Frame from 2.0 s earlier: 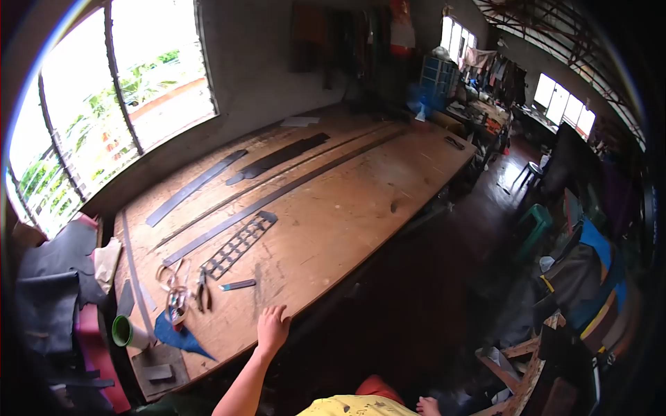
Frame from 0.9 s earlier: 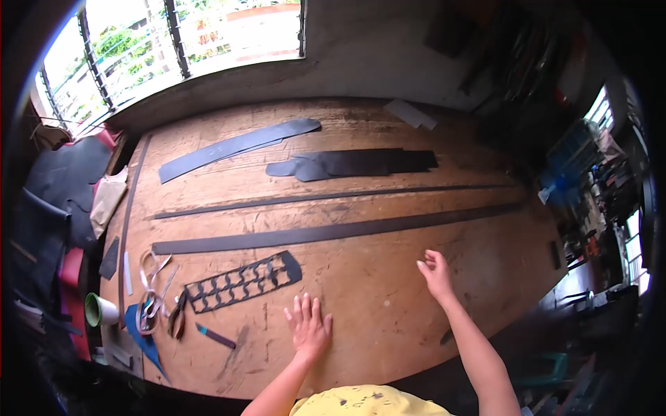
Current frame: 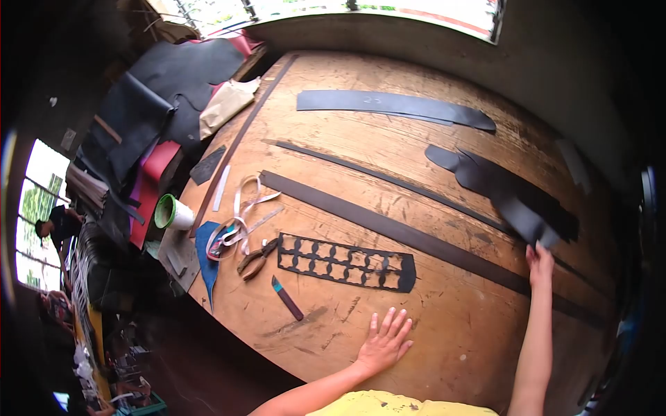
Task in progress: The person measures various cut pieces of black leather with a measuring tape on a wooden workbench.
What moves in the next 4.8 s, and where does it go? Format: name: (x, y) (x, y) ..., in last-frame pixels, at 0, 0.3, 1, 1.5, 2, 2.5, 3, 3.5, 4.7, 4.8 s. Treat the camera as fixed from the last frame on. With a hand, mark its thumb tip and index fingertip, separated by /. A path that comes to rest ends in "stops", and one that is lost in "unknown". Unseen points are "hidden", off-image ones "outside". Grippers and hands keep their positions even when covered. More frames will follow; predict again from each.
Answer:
white measuring tape: (237, 220) (237, 220) (231, 233) outside (406, 409) (410, 407) (398, 388) (393, 381) (393, 397) (392, 398)
short black leather piece: (523, 218) (476, 338) (463, 372) stops
left hand: (410, 343)/(408, 320) (314, 261)/(313, 261) (197, 227)/(196, 231) outside (471, 398)/(474, 395) (469, 394)/(471, 391) (404, 369)/(405, 367) stops
right hand: (537, 242)/(537, 243) (496, 362)/(500, 363) (477, 395)/(482, 392) (484, 398)/(492, 394) (488, 398)/(493, 392) (482, 399)/(493, 393) stops

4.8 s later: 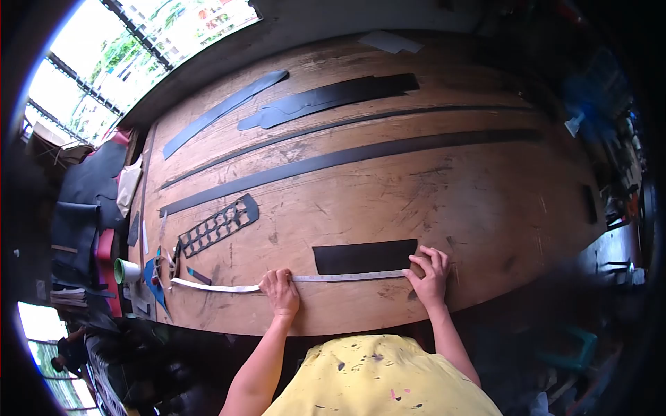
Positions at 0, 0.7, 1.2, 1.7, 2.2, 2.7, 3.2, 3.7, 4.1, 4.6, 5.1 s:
white measuring tape: (248, 289) (249, 289) (245, 288) (234, 293) (188, 249) (188, 238) (188, 234) stops
left hand: (289, 277)/(288, 273) (289, 278)/(287, 273) (290, 279)/(286, 274) (277, 276)/(273, 274) (182, 252)/(182, 252) (183, 240)/(182, 240) stops
right hand: (407, 273)/(413, 260) (407, 273)/(412, 260) (408, 275)/(412, 265) (391, 260)/(395, 263) (248, 203)/(253, 204) (246, 201)/(247, 199) (245, 201)/(245, 198) (245, 201)/(245, 198) (246, 200)/(246, 197) (248, 200)/(253, 195) (253, 198)/(255, 195)

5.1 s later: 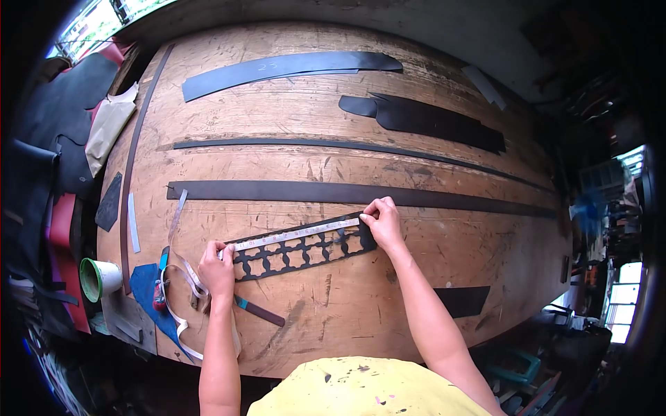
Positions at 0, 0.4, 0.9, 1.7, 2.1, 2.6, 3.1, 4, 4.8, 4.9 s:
white measuring tape: (247, 244) (248, 244) (247, 240) (249, 239) (246, 233) (336, 303) (346, 291) (341, 300) (312, 313) (302, 313)
left hand: (229, 246)/(222, 249) (229, 247)/(222, 250) (228, 247)/(221, 250) (229, 246)/(222, 251) (229, 248)/(223, 252) (376, 333)/(370, 335) (398, 320)/(397, 321) (401, 318)/(400, 320) (331, 325)/(328, 326) (272, 317)/(269, 317)
right hand: (361, 216)/(368, 214) (355, 221)/(367, 216) (353, 222)/(362, 218) (353, 222)/(362, 218) (359, 221)/(366, 221) (467, 310)/(469, 310) (480, 311)/(482, 312) (485, 309)/(487, 307) (479, 320)/(481, 321) (476, 325)/(477, 324)

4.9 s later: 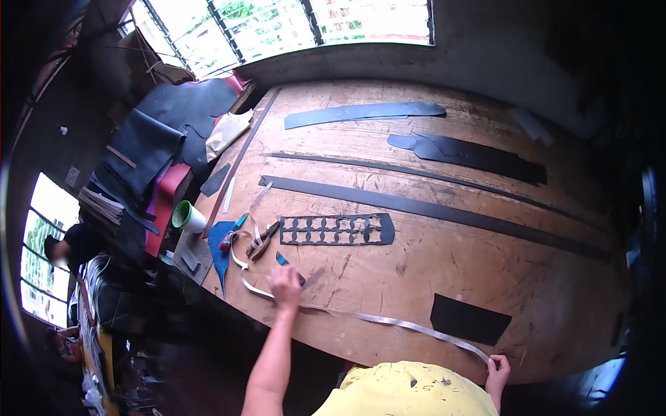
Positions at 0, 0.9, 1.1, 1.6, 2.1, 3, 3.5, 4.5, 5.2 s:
short black leather piece: (469, 319) (469, 319) (469, 319) (469, 319) (469, 319) (457, 313) (344, 146) (338, 132) (338, 132)
long black leather piece with pointed tip: (484, 156) (484, 156) (484, 156) (484, 156) (484, 156) (484, 156) (484, 156) (473, 163) (493, 217)
small white chalk piece: hidden hidden (452, 312) hidden hidden (382, 286) (381, 282) hidden (383, 282)
left hand: (295, 268)/(293, 269) (366, 264)/(367, 263) (449, 319)/(455, 311) (475, 322)/(481, 317) (468, 328)/(473, 323) (381, 288)/(379, 285) (380, 283)/(377, 280) (383, 281)/(381, 277) (382, 283)/(378, 282)
right hand: (490, 360)/(491, 360) (492, 344)/(504, 338) (490, 336)/(504, 324) (492, 335)/(506, 323) (491, 335)/(506, 323) (496, 305)/(502, 301) (355, 128)/(349, 120) (482, 161)/(481, 142) (487, 193)/(483, 183)

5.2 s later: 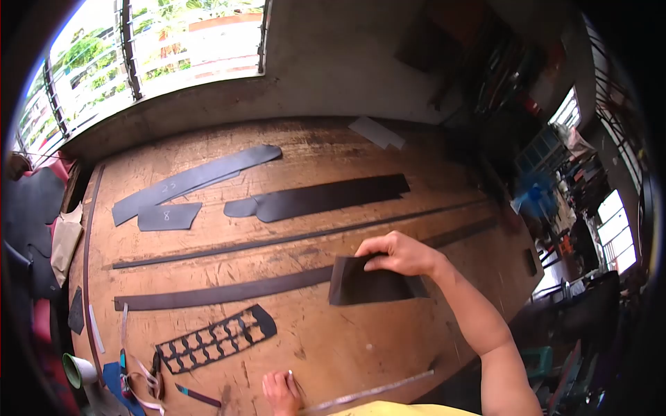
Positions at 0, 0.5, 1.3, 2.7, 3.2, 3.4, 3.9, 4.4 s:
white measuring tape: (317, 406) (317, 406) (331, 409) (345, 399) (344, 392) (344, 391) (359, 377) (351, 377)
long black leather piece with pointed tip: (377, 281) (382, 335) (390, 331) stops
left hand: (291, 376)/(287, 377) (291, 374)/(289, 375) (390, 395)/(390, 390) (380, 374)/(377, 370) (378, 368)/(373, 367) (376, 369)/(372, 368) (386, 356)/(385, 354) (378, 354)/(375, 353)
right hand: (367, 269)/(357, 258) (404, 327)/(401, 311) (428, 381)/(431, 376) (445, 336)/(447, 332) (444, 332)/(446, 328) (444, 332)/(446, 328) (451, 318)/(453, 314) (448, 319)/(452, 314)

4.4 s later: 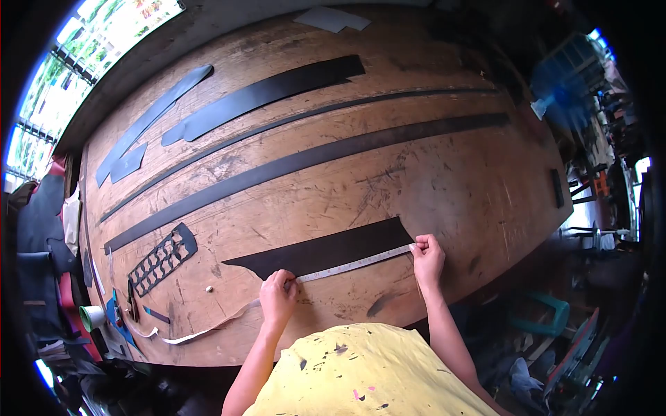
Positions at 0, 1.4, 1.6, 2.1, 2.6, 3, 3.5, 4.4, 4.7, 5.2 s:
white measuring tape: (250, 305) (252, 311) (251, 311) (245, 315) (240, 317) (239, 317) (244, 310) (192, 312) (150, 306) (144, 291)
right hand: (413, 246)/(419, 240) (415, 250)/(419, 254) (415, 250)/(419, 255) (414, 248)/(419, 248) (415, 247)/(419, 248) (415, 247)/(419, 247) (414, 247)/(419, 247) (267, 256)/(272, 258) (195, 254)/(198, 253) (190, 248)/(192, 247)

